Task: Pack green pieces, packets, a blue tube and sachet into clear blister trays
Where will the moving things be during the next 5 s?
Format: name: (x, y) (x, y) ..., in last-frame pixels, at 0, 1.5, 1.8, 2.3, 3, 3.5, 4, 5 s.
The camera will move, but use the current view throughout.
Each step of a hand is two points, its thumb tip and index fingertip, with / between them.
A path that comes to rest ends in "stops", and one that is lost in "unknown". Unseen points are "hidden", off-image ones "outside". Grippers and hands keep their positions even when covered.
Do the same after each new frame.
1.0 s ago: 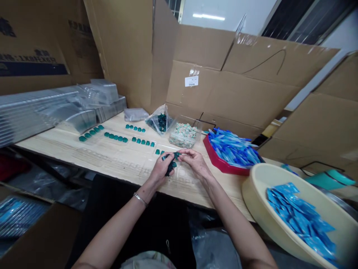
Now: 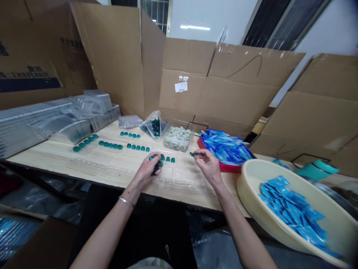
handful of green pieces: (156, 166) (172, 166) (171, 164) (168, 165) (163, 173) (162, 169) (167, 172) (170, 167)
small green piece: (192, 154) (178, 161) (179, 160) (176, 163) (182, 159) (182, 160) hidden hidden
left hand: (164, 154)/(163, 154) (177, 163)/(177, 164) (177, 163)/(175, 163) (174, 165)/(173, 164) (170, 161)/(167, 165) (166, 156)/(167, 161) (174, 160)/(174, 163) (176, 162)/(176, 163)
right hand: (195, 156)/(196, 152) (181, 162)/(179, 162) (184, 161)/(180, 160) (180, 165)/(178, 164) (182, 158)/(181, 160) (181, 162)/(179, 161) (174, 162)/(173, 159) (180, 161)/(178, 158)

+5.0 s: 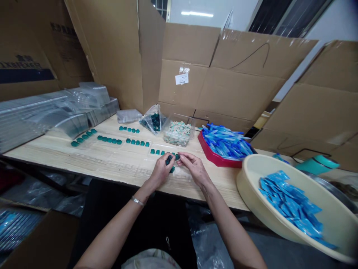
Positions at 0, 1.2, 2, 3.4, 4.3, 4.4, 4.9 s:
handful of green pieces: (169, 163) (165, 166) (169, 168) (179, 164) (173, 169) (172, 169) (173, 166)
small green piece: (177, 156) hidden hidden hidden (187, 155) stops
small green piece: hidden hidden (180, 152) (187, 158) (191, 156) (191, 156) hidden
left hand: (176, 158)/(176, 159) (167, 151)/(174, 157) (174, 152)/(178, 153) (185, 160)/(188, 157) (181, 159)/(181, 159) (180, 157)/(181, 158) (175, 148)/(180, 155)

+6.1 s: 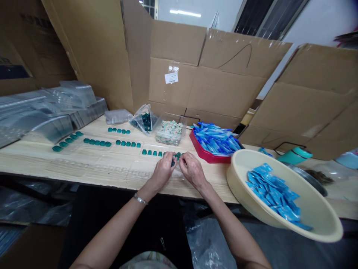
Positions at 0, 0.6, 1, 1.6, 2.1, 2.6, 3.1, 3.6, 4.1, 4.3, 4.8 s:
handful of green pieces: (172, 163) (174, 166) (166, 167) (167, 168) (166, 163) (164, 176) (167, 175) (165, 174) (161, 170) (163, 169) (165, 168)
small green piece: (177, 157) (182, 160) (189, 153) hidden hidden hidden hidden (188, 156) stops
small green piece: hidden hidden hidden hidden (174, 156) (177, 160) (177, 162) (197, 154) (192, 157) stops
left hand: (176, 159)/(178, 155) (179, 161)/(181, 159) (174, 158)/(174, 160) (175, 157)/(175, 157) (178, 163)/(175, 156) (178, 164)/(177, 162) (176, 161)/(177, 164) (174, 160)/(178, 162) (166, 156)/(172, 158) (163, 154)/(170, 157) (160, 150)/(172, 155)
right hand: (181, 159)/(180, 162) (186, 160)/(185, 155) (190, 154)/(187, 153) (183, 156)/(181, 154) (176, 154)/(175, 156) (178, 156)/(179, 162) (180, 161)/(177, 159) (197, 156)/(194, 154) (195, 158)/(192, 157) (191, 157)/(188, 154) (169, 169)/(166, 166)

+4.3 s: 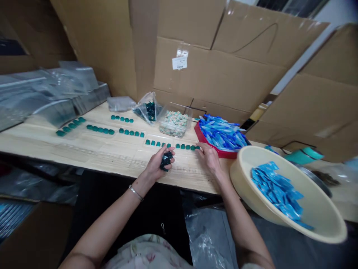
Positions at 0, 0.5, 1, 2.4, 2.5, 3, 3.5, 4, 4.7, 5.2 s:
handful of green pieces: (166, 160) (167, 159) (167, 159) (165, 163) (167, 162) (170, 162) (169, 162) (171, 171) (163, 169) (165, 166)
small green piece: hidden hidden (174, 151) (196, 170) stops
small green piece: hidden hidden hidden hidden hidden hidden (181, 151) (192, 158) (190, 168) hidden
left hand: (166, 144)/(173, 148) (164, 140)/(175, 147) (169, 143)/(176, 148) (166, 148)/(172, 151) (166, 146)/(173, 150) (169, 145)/(178, 150) (178, 151)/(179, 152) (183, 157)/(182, 161) (173, 156)/(174, 157) (167, 148)/(175, 153)
right hand: (195, 149)/(192, 146) (172, 160)/(169, 157) (178, 151)/(176, 148) (196, 172)/(193, 168) (192, 169)/(189, 164) (176, 160)/(173, 156) (185, 152)/(182, 148) (192, 161)/(192, 157) (189, 171)/(188, 168) (181, 164)/(178, 159)

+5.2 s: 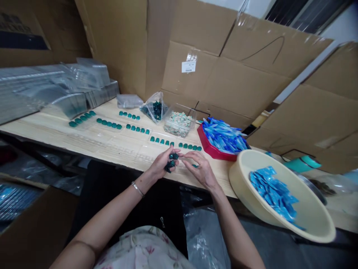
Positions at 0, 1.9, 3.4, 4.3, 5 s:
handful of green pieces: (171, 162) (174, 154) (171, 157) (169, 164) (171, 158)
left hand: (174, 145)/(180, 151) (180, 153)/(181, 149) (176, 156)/(181, 154) (177, 152)/(179, 154) (176, 159)/(180, 155)
right hand: (185, 162)/(183, 157) (182, 153)/(182, 149) (186, 151)/(182, 149) (185, 153)/(182, 150) (181, 158)/(179, 153)

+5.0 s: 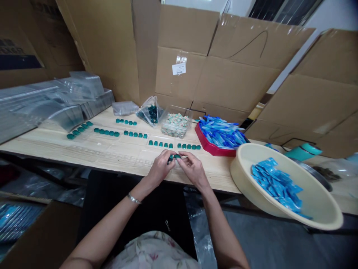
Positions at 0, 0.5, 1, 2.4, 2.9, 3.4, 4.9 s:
handful of green pieces: (170, 159) (164, 166) (163, 168) (162, 158) (164, 158) (163, 159) (166, 163)
small green piece: (177, 156) (193, 159) (187, 166) hidden hidden hidden hidden
left hand: (174, 160)/(178, 155) (169, 156)/(174, 156) (169, 158)/(173, 157) (170, 155)/(170, 155) (171, 156)/(171, 155) (168, 157)/(170, 155) (164, 143)/(174, 146)
right hand: (179, 158)/(177, 154) (195, 160)/(194, 157) (190, 168)/(188, 167) (174, 156)/(174, 152) (175, 157)/(171, 153) (175, 160)/(172, 155) (170, 158)/(165, 153)

